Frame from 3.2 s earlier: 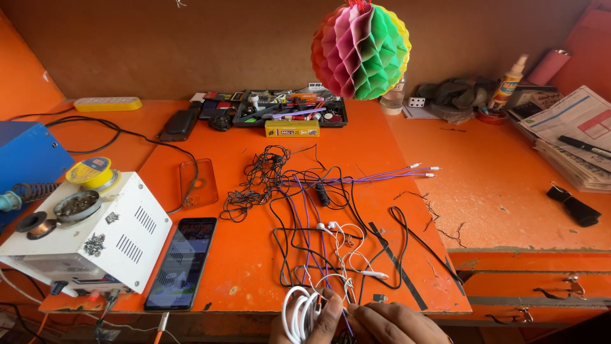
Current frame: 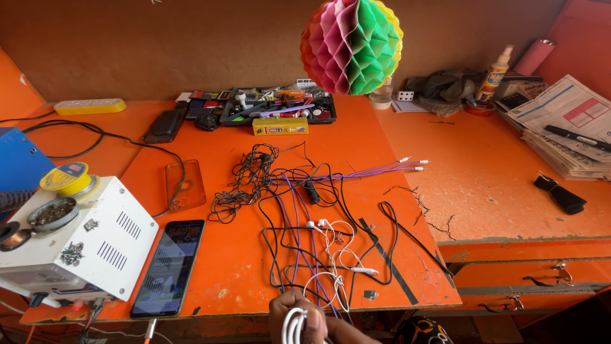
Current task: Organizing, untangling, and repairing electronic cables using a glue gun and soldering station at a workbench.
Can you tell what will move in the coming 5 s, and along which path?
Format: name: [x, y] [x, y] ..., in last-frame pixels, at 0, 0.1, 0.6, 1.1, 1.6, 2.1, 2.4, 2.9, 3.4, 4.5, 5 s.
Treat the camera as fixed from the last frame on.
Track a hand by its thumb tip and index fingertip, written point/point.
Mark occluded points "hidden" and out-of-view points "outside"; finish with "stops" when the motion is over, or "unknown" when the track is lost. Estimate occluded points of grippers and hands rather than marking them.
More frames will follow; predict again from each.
coiled white USB cable: [295, 328] [301, 328] [302, 325] [304, 321] [300, 296] [309, 287] [316, 282] [309, 281] [311, 283] [311, 284] [317, 278]

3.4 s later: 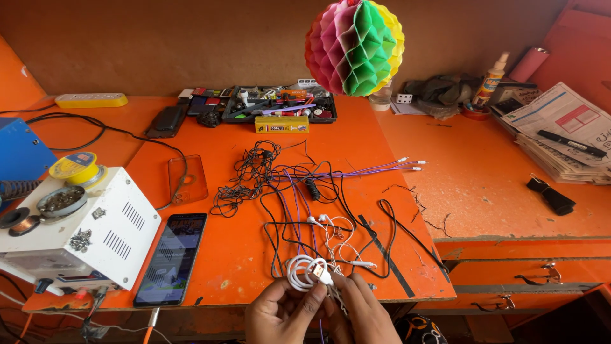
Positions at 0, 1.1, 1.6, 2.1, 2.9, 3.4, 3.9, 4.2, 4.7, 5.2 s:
coiled white USB cable: [313, 276] [313, 277] [319, 272] [328, 269] [335, 284] [353, 310] [354, 302] [348, 302] [363, 303] [365, 327]
left hand: [319, 291]/[316, 279] [323, 301]/[321, 279] [322, 296]/[322, 288] [328, 293]/[325, 285] [325, 292]/[324, 288] [341, 303]/[341, 302] [342, 302]/[340, 296] [333, 303]/[334, 298] [352, 313]/[347, 305] [349, 319]/[348, 317]
right hand: [333, 309]/[332, 275] [340, 311]/[335, 271] [344, 301]/[338, 266] [340, 297]/[338, 267] [362, 295]/[353, 265] [363, 313]/[353, 283] [362, 287]/[355, 267] [374, 308]/[368, 275] [373, 304]/[379, 272] [369, 331]/[367, 299]

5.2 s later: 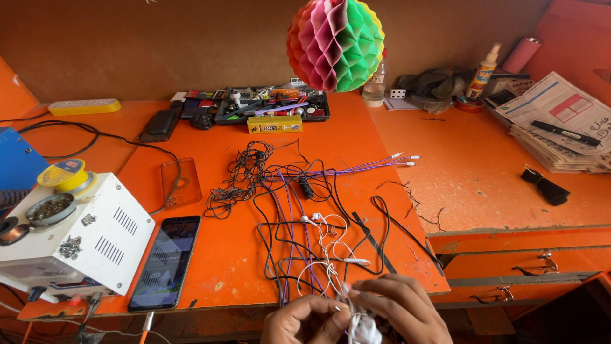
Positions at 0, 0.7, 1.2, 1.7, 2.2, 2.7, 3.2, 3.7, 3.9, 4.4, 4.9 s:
coiled white USB cable: [359, 323] [353, 313] [351, 305] [350, 309] [357, 320] [368, 305] [354, 311] [351, 311] [349, 315] [346, 317] [338, 328]
left hand: [343, 315]/[342, 314] [339, 315]/[337, 312] [341, 312]/[336, 306] [339, 315]/[340, 311] [345, 319]/[345, 319] [343, 313]/[340, 300] [343, 326]/[340, 313] [346, 335]/[349, 318] [349, 338]/[352, 328] [356, 332]/[349, 319] [356, 337]/[356, 323]
right hand: [363, 328]/[360, 295] [365, 320]/[359, 287] [364, 310]/[356, 280] [358, 321]/[355, 298] [367, 326]/[365, 309] [359, 321]/[361, 303] [361, 320]/[339, 303] [359, 320]/[334, 310] [362, 327]/[334, 323] unknown

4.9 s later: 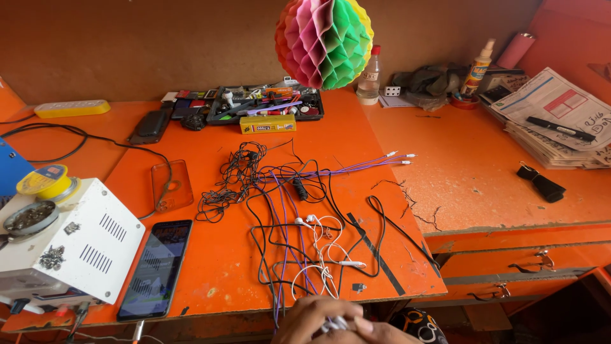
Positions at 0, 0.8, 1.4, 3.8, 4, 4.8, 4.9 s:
coiled white USB cable: [335, 325] [318, 290] [309, 295] [528, 184] stops
left hand: [353, 335]/[353, 320] [303, 271]/[324, 267] [314, 287]/[324, 287] unknown
right hand: [366, 318]/[348, 321] [315, 317]/[308, 279] [326, 314]/[316, 276] [524, 203]/[529, 189] [490, 210]/[500, 196] [412, 255]/[424, 244] [426, 262]/[441, 262]

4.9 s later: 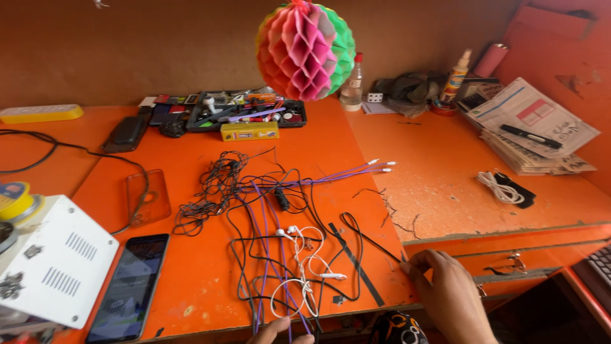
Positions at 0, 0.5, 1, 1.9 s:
flat black cable: [361, 239] [347, 222] [338, 220] [320, 259]
left hand: [320, 339]/[313, 327] [405, 329]/[373, 283] [390, 300]/[364, 270] [294, 243]/[316, 236]
right hand: [403, 270]/[417, 269] [414, 237]/[407, 250] [387, 218]/[375, 226] unknown

